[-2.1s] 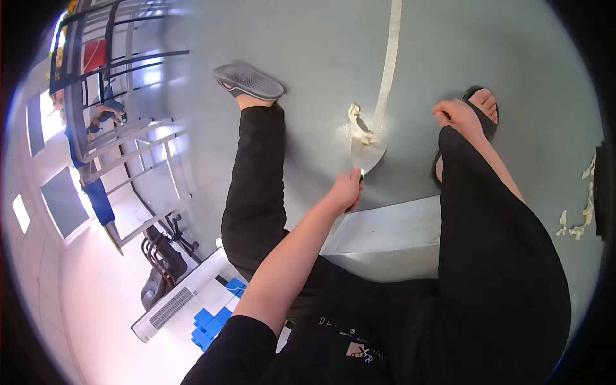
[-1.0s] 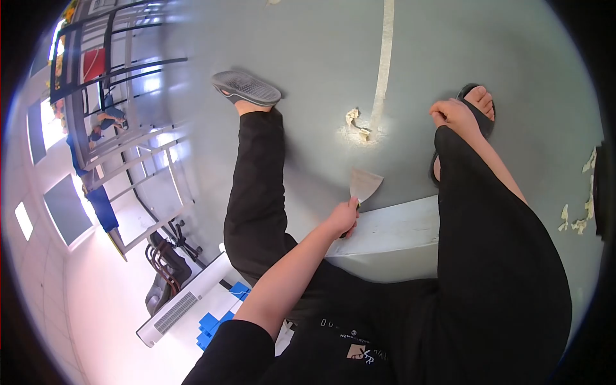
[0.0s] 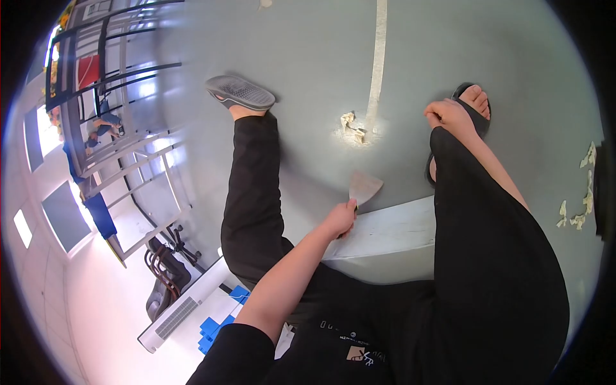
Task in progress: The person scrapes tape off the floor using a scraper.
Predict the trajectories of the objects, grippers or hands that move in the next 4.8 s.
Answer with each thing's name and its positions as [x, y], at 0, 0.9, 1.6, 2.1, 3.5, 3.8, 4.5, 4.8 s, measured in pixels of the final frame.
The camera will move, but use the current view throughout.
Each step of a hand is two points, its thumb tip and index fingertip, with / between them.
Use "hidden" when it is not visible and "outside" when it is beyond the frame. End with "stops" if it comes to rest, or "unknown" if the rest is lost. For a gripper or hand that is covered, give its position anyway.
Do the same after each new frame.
metal scraper with black and yellow handle: [360, 194] [358, 195] [355, 162] [354, 162] [358, 164] [358, 168] [352, 161] [356, 156]
left hand: [355, 196]/[354, 216] [352, 198]/[353, 218] [347, 166]/[350, 188] [346, 167]/[349, 188] [350, 170]/[352, 193] [352, 174]/[350, 195] [344, 169]/[345, 190] [350, 162]/[350, 185]

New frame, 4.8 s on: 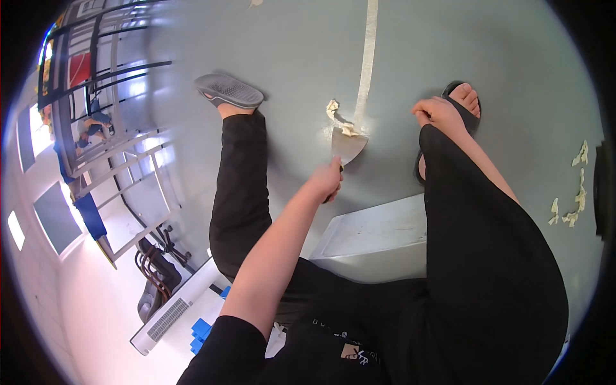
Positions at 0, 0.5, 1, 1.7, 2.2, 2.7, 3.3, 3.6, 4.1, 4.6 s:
metal scraper with black and yellow handle: [345, 154] [348, 152] [351, 151] [355, 193] [348, 186] [346, 188] [349, 176] [352, 177] stops
left hand: [338, 160]/[338, 183] [339, 154]/[341, 177] [344, 153]/[348, 176] [350, 191]/[348, 213] [343, 189]/[343, 211] [340, 189]/[337, 211] [343, 179]/[340, 202] [346, 181]/[345, 205] [349, 180]/[350, 203] [351, 180]/[352, 204]

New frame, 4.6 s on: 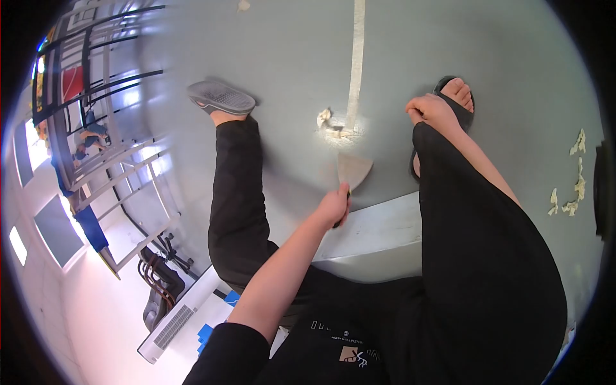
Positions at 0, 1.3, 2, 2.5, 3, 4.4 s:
metal scraper with black and yellow handle: [350, 178] [345, 147] [345, 181] [347, 186] [328, 152] [338, 154]
crumpled strip of cream tape: [330, 124] [329, 117] [331, 109] stops
left hand: [346, 181]/[348, 205] [338, 148]/[340, 172] [340, 186]/[339, 209] [342, 188]/[344, 212] [315, 157]/[328, 179] [335, 171]/[337, 188]

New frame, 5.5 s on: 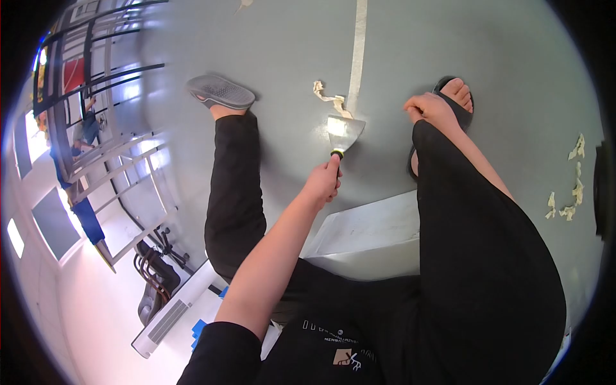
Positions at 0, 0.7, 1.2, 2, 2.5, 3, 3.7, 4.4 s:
metal scraper with black and yellow handle: [341, 141] [346, 180] [349, 179] [347, 143] [351, 152] [351, 159] [355, 162] [345, 133]
left hand: [336, 155]/[339, 175] [343, 190]/[343, 209] [347, 188]/[348, 208] [343, 156]/[350, 178] [345, 166]/[352, 187] [345, 172]/[352, 193] [348, 173]/[350, 193] [339, 144]/[348, 167]

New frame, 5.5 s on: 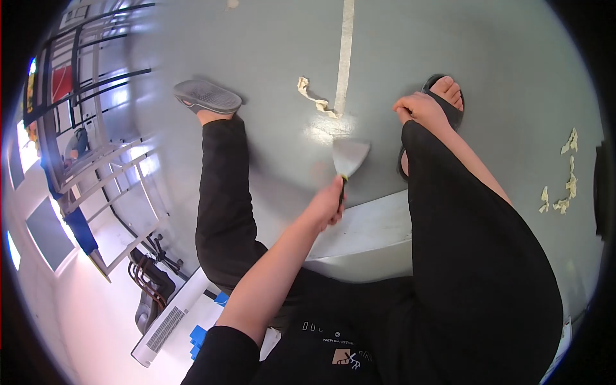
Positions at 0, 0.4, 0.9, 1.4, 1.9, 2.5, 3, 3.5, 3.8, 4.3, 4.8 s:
metal scraper with black and yellow handle: [346, 165] [333, 135] [330, 131] [335, 135] [337, 133] [333, 133] [335, 127] [337, 127] [340, 177] [341, 171] [337, 166]
left hand: [336, 174]/[343, 197] [329, 148]/[336, 171] [323, 144]/[329, 167] [329, 147]/[332, 170] [333, 145]/[339, 169] [327, 142]/[331, 166] [328, 138]/[332, 163] [333, 136]/[337, 160] [335, 185]/[336, 209] [335, 176]/[339, 200] [331, 175]/[333, 199]

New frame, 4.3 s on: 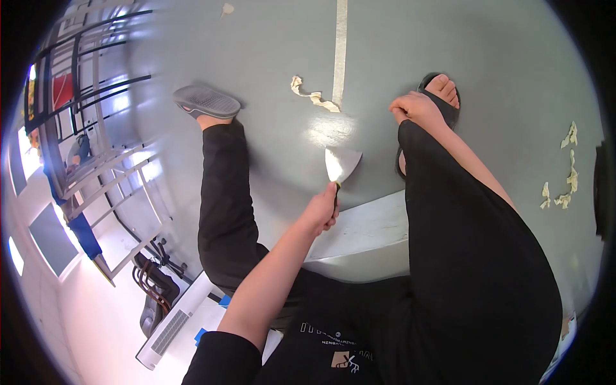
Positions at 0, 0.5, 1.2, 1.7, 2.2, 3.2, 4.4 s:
metal scraper with black and yellow handle: [339, 172] [336, 167] [339, 148] [338, 146] [337, 149] [334, 148] [341, 136]
left hand: [334, 178]/[338, 201] [329, 177]/[332, 200] [332, 159]/[337, 182] [332, 156]/[337, 179] [333, 158]/[337, 181] [327, 160]/[330, 184] [333, 146]/[338, 171]

